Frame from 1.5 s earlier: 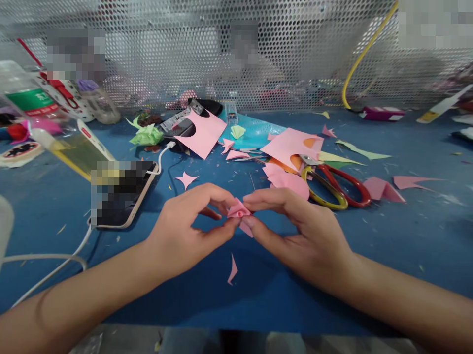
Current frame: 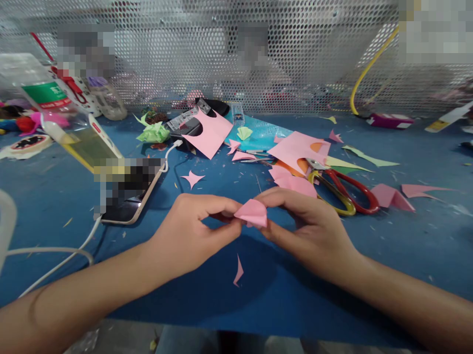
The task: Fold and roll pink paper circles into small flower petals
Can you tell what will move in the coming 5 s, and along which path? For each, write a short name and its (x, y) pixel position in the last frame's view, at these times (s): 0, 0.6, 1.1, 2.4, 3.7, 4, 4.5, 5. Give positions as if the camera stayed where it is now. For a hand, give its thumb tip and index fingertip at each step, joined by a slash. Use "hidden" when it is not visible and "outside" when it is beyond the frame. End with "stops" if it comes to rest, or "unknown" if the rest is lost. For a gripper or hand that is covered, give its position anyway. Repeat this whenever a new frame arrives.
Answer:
pink paper circle petal: (252, 212) (251, 216) (248, 231) (248, 215) (249, 215) (247, 221) (247, 222) (245, 227)
left hand: (234, 220)/(249, 223) (245, 216)/(248, 218) (244, 230)/(244, 237) (246, 220)/(247, 216) (241, 213)/(239, 207) (241, 218)/(246, 217) (239, 220)/(239, 225) (239, 233)/(240, 238)
right hand: (256, 221)/(254, 216) (258, 223)/(254, 226) (255, 234)/(252, 238) (256, 216)/(247, 223) (255, 215)/(264, 230) (253, 225)/(254, 238) (252, 228)/(248, 235) (255, 237)/(246, 241)

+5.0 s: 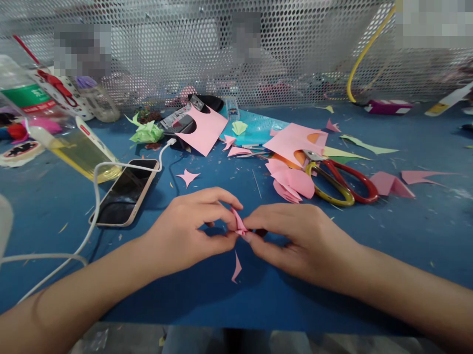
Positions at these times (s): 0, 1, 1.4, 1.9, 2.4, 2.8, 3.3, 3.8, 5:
pink paper circle petal: (239, 224) (241, 252) (237, 247) (237, 233) (237, 233) (240, 230) (242, 239) (239, 240) (243, 242)
left hand: (234, 231)/(235, 236) (237, 241)/(239, 234) (239, 232)/(235, 223) (230, 224)/(236, 227) (232, 227)/(236, 227) (232, 227)/(241, 228) (234, 233)/(241, 235) (236, 232)/(230, 207) (247, 228)/(243, 230)
right hand: (250, 234)/(241, 238) (240, 223)/(233, 218) (239, 225)/(233, 219) (246, 224)/(239, 226) (248, 223)/(240, 226) (253, 196)/(250, 190) (256, 185)/(256, 186) (281, 197)/(266, 201) (277, 220)/(271, 231)

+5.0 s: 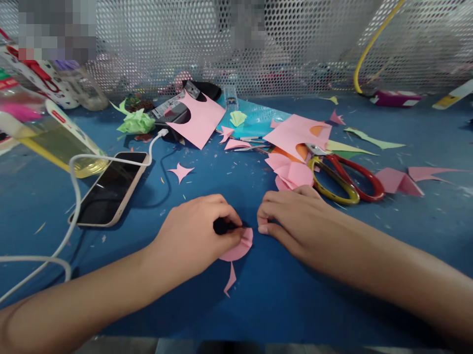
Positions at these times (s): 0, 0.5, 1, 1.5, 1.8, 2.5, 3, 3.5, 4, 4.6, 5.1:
pink paper circle petal: (239, 244) (239, 247) (238, 248) (240, 248) (240, 249) (238, 249) (238, 249) (236, 249) (238, 247) (245, 203) (256, 187)
left hand: (243, 229)/(239, 231) (245, 231)/(239, 235) (248, 233)/(239, 233) (240, 234)/(244, 238) (240, 235)/(241, 238) (237, 234)/(240, 235) (236, 234)/(240, 239) (239, 229)/(236, 232) (239, 216)/(233, 219) (251, 182)/(245, 185) (250, 180)/(249, 170)
right hand: (276, 220)/(269, 231) (262, 222)/(264, 231) (255, 228)/(258, 235) (258, 229)/(251, 237) (262, 231)/(253, 241) (258, 233)/(249, 239) (264, 234)/(257, 243) (264, 224)/(265, 231) (273, 191)/(271, 195) (251, 200)/(246, 191) (264, 186)/(260, 188)

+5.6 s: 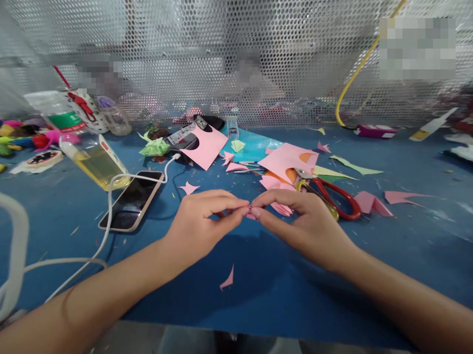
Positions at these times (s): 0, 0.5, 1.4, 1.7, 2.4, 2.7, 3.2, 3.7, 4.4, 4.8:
pink paper circle petal: (251, 212) (253, 214) (254, 219) (254, 223) (255, 219) (254, 226) (252, 227) (257, 224) (255, 235) (252, 232)
left hand: (246, 211)/(253, 209) (245, 211)/(255, 212) (248, 216)/(252, 220) (249, 217)/(251, 221) (241, 216)/(247, 219) (237, 217)/(240, 222) (238, 217)/(235, 221) (249, 217)/(253, 222) (247, 229)/(249, 225) (249, 225)/(253, 231)
right hand: (254, 210)/(250, 213) (256, 212)/(253, 218) (256, 210)/(254, 219) (256, 210)/(255, 221) (261, 206)/(259, 215) (256, 212)/(257, 224) (255, 215)/(254, 227) (260, 209)/(261, 216) (255, 222)/(255, 232) (254, 221)/(254, 233)

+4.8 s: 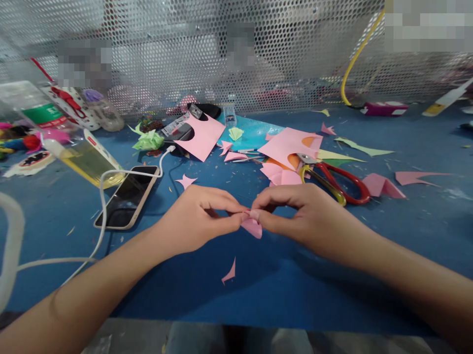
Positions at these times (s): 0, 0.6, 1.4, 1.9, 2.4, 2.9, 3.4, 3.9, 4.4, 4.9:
pink paper circle petal: (252, 224) (253, 228) (251, 223) (250, 214) (251, 211) (245, 222) (250, 210) (247, 200) (252, 199) (248, 204)
left hand: (248, 217)/(253, 222) (250, 224)/(246, 229) (243, 215)/(249, 219) (242, 208)/(248, 212) (244, 206)/(249, 209) (248, 226)/(241, 225) (249, 210)/(250, 202) (247, 209)/(245, 199) (240, 206)/(252, 203) (243, 214)/(246, 215)
right hand: (254, 212)/(254, 225) (256, 219)/(251, 231) (254, 213)/(252, 221) (256, 209)/(250, 214) (255, 208)/(253, 210) (251, 219)/(247, 227) (251, 205)/(249, 210) (255, 206)/(251, 209) (256, 202)/(252, 209) (258, 211)/(247, 216)

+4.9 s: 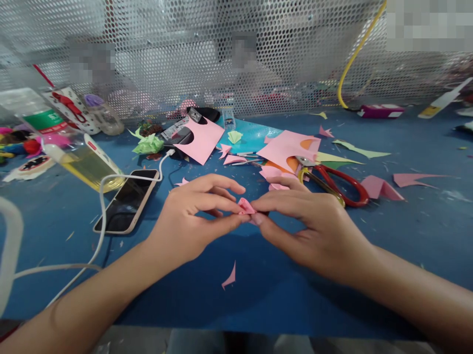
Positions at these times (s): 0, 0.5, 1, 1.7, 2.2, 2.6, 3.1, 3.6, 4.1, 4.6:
pink paper circle petal: (247, 208) (243, 220) (254, 211) (249, 207) (250, 215) (250, 226) (248, 223) (244, 214) (245, 214) (248, 213)
left hand: (242, 218)/(246, 219) (246, 223)/(241, 229) (244, 215)/(251, 213) (243, 203)/(245, 205) (245, 220)/(247, 216) (251, 234)/(243, 227) (254, 233)/(240, 223) (241, 214)/(238, 217) (239, 212)/(241, 215) (240, 212)/(250, 213)
right hand: (258, 215)/(246, 220) (253, 222)/(249, 236) (260, 206)/(253, 215) (260, 205)/(251, 211) (259, 212)/(248, 217) (255, 225)/(246, 231) (251, 222)/(245, 228) (251, 216)/(241, 220) (251, 214)/(245, 218) (255, 209)/(250, 217)

